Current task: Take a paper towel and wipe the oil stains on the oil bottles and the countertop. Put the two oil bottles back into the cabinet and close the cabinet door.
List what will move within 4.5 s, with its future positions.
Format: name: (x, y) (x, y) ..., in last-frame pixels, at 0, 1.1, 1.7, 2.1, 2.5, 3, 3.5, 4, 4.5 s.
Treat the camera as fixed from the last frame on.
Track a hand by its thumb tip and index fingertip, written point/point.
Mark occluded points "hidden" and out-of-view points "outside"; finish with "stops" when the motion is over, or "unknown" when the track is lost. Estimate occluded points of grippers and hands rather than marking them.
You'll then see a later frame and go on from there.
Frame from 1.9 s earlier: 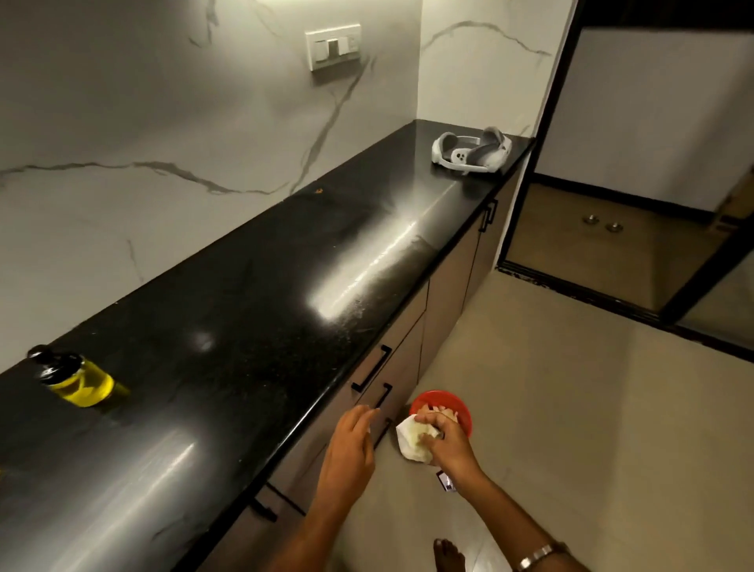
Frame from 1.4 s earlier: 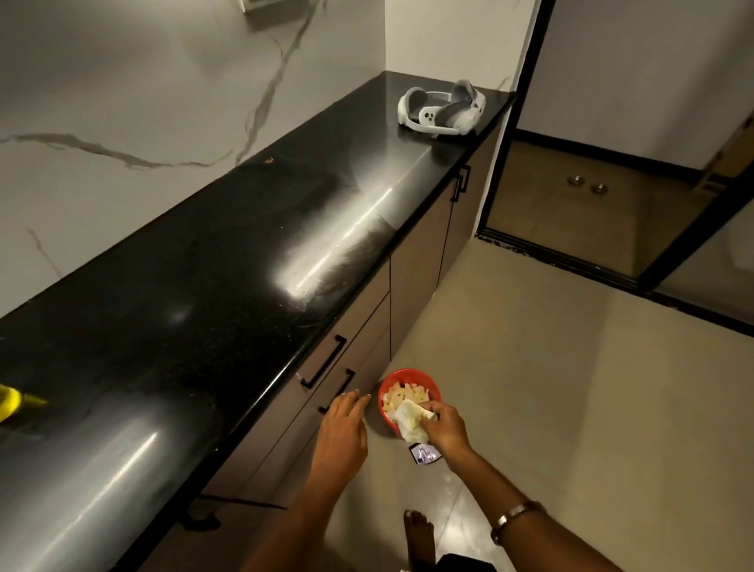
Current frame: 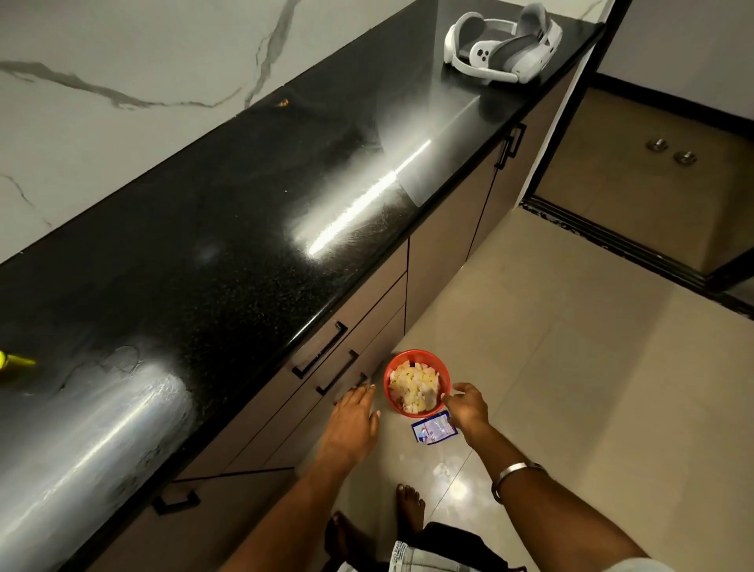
small oil bottle with black cap: (2, 360) (2, 360) (2, 360) (2, 360) (2, 360) outside outside outside outside
left hand: (378, 408)/(370, 380) (274, 364)/(263, 335) outside outside outside outside outside outside outside
right hand: (443, 398)/(451, 392) (306, 328)/(295, 320) (15, 409)/outside outside outside outside outside outside outside

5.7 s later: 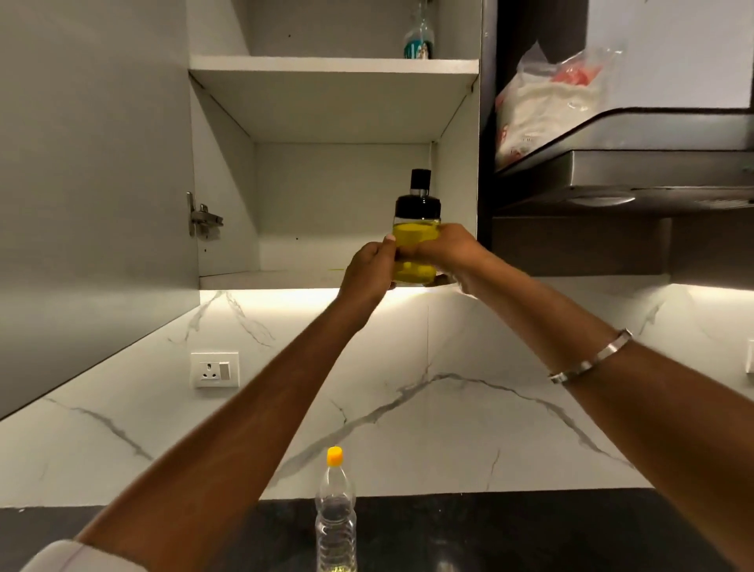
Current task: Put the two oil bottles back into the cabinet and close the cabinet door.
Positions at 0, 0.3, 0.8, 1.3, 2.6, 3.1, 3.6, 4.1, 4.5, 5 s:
small oil bottle with black cap: (417, 230) (411, 220) (407, 237) (400, 241) stops
large clear bottle with yellow cap: (336, 517) (336, 517) (336, 517) (336, 517) (336, 517) (336, 517) (336, 518) (340, 492) (347, 422) (346, 330)
left hand: (387, 235)/(398, 252) (387, 227)/(395, 240) (390, 242)/(392, 254) (390, 240)/(387, 255) (357, 296)/(357, 283) (311, 481)/(312, 472) (316, 542)/(321, 548) (319, 526)/(325, 530) (320, 474)/(332, 478) (310, 390)/(321, 385)
right hand: (388, 249)/(413, 239) (386, 238)/(411, 228) (387, 252)/(409, 247) (381, 256)/(406, 251) (360, 307)/(361, 281) (355, 475)/(351, 466) (328, 564)/(351, 518) (328, 533)/(349, 494) (332, 468)/(357, 430) (329, 382)/(356, 346)

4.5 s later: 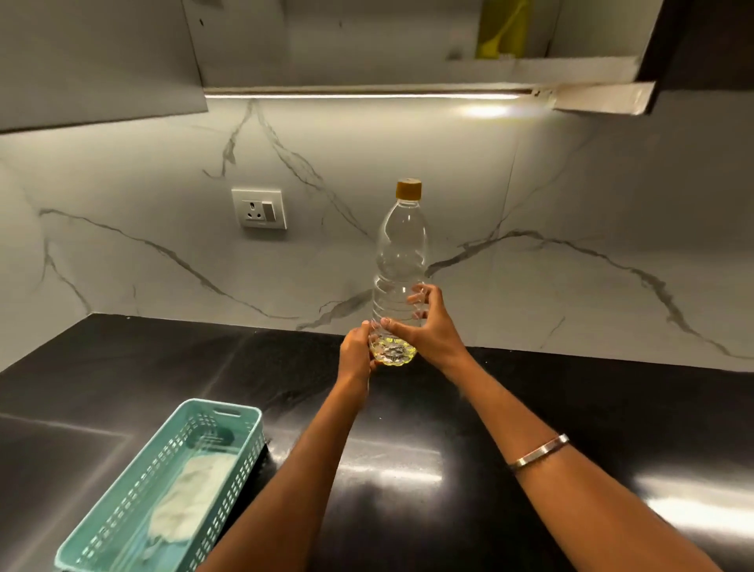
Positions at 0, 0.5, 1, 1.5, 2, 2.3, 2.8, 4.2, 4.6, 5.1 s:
brown cabinet door with paper signs: (97, 61) (97, 61) (97, 61) (97, 61) (97, 61) (97, 61) (97, 61) (97, 61) outside outside
left hand: (369, 324)/(382, 328) (356, 235)/(371, 229) (338, 85)/(351, 68) outside (406, 1)/outside (391, 26)/(359, 20) (368, 36)/(348, 7) unknown
right hand: (381, 321)/(411, 285) (381, 224)/(421, 179) (370, 22)/(423, 8) outside outside outside (400, 26)/(441, 4) unknown

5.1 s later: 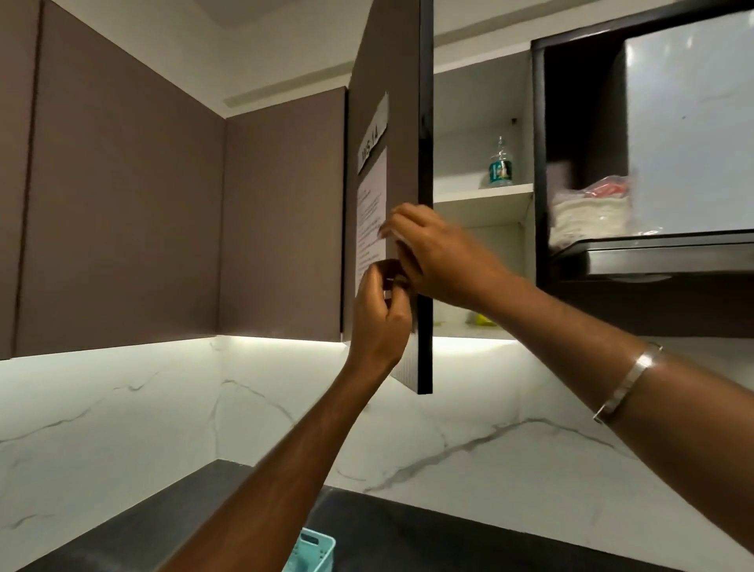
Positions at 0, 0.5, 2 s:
brown cabinet door with paper signs: (389, 183) (441, 200) (438, 207)
left hand: (402, 279)/(399, 261) (426, 323)/(417, 298) (432, 315)/(429, 295)
right hand: (392, 254)/(381, 231) (507, 297)/(496, 271) (513, 322)/(511, 293)

